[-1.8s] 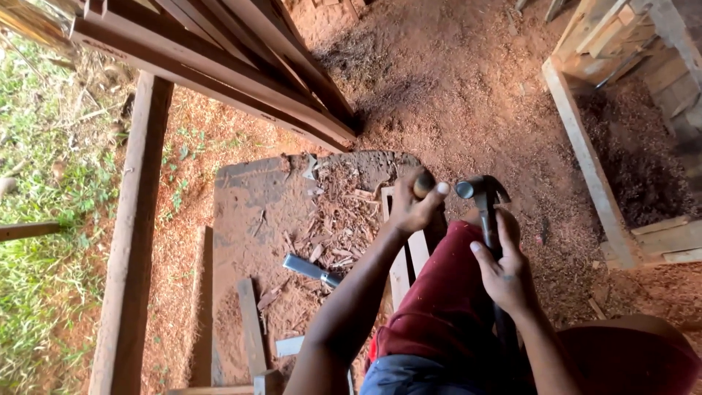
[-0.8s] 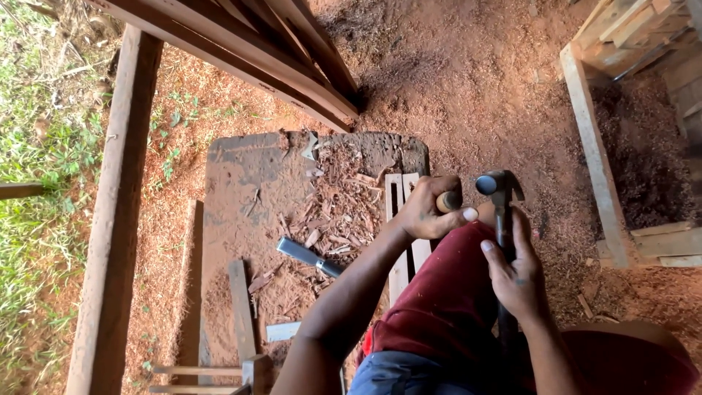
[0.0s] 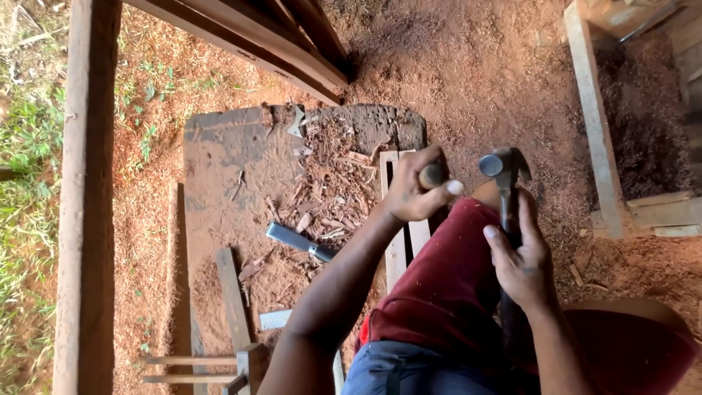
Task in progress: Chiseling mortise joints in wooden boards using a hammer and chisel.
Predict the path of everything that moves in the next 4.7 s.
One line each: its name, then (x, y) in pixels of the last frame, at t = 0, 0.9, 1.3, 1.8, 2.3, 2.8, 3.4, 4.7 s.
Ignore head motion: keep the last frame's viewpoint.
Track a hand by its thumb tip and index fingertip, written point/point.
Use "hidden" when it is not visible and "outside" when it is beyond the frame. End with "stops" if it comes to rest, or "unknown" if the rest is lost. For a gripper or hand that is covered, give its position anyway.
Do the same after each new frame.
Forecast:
black claw hammer: (509, 208) (504, 197) (557, 221) (648, 261) (492, 213) (552, 221) (539, 229) (641, 349)
wooden-handled chisel: (430, 180) (425, 177) (427, 174) (424, 184) (411, 166) (416, 176) (408, 131) (459, 180)
left hand: (461, 188)/(447, 182) (458, 179)/(435, 177) (458, 172)/(426, 179) (456, 180)/(432, 188) (428, 160)/(414, 176) (442, 172)/(425, 185) (435, 116)/(410, 135) (488, 187)/(468, 187)
right hand: (494, 226)/(517, 185) (522, 235)/(543, 189) unknown

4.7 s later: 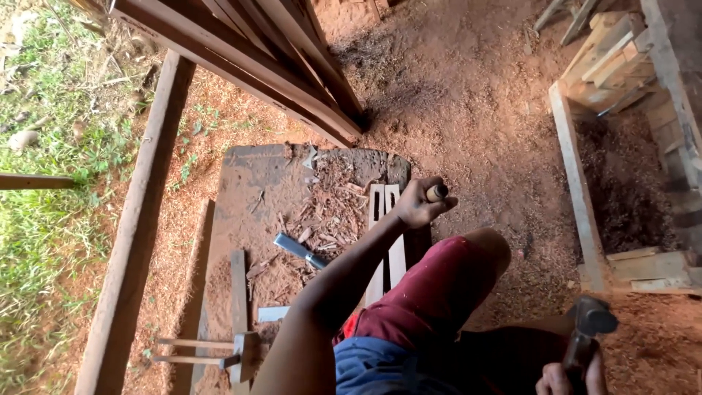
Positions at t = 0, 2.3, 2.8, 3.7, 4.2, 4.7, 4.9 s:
black claw hammer: (579, 349) (545, 312) (542, 305) (535, 294) (492, 210) (416, 174) (465, 192)
wooden-handled chisel: (432, 195) (369, 183) (362, 186) (343, 189) (358, 196) (383, 199) (393, 201)
left hand: (455, 202)/(439, 201) (389, 178)/(378, 188) (380, 180)/(374, 189) (350, 182)/(345, 192) (374, 194)/(365, 200) (402, 197)/(403, 188) (408, 200)/(399, 201)
right hand: (552, 365)/(591, 336) (527, 345)/(558, 310) unknown

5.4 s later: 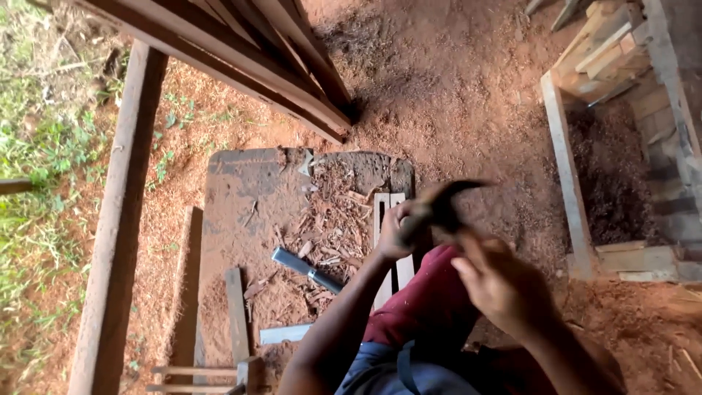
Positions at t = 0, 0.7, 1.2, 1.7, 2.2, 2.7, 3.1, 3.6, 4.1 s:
black claw hammer: (461, 234) (484, 249) (484, 247) (486, 250) (483, 249) (481, 245) (483, 246) (481, 246) (493, 242)
wooden-handled chisel: (403, 223) (406, 227) (378, 163) (394, 171) (411, 160) (388, 217) (383, 231) (412, 247) (427, 240)
left hand: (432, 228)/(431, 212) (426, 218)/(408, 233) (398, 164)/(389, 162) (417, 161)/(406, 171) (432, 157)/(424, 160) (412, 211)/(399, 217) (403, 239)/(394, 239) (437, 249)/(424, 248) (454, 244)/(438, 244)
right hand: (460, 270)/(463, 234) (473, 260)/(489, 231) (474, 261)/(490, 233) (475, 264)/(491, 233) (473, 265)/(490, 234) (469, 262)/(485, 230) (472, 264)/(487, 231) (470, 263)/(487, 231) (480, 256)/(501, 227)

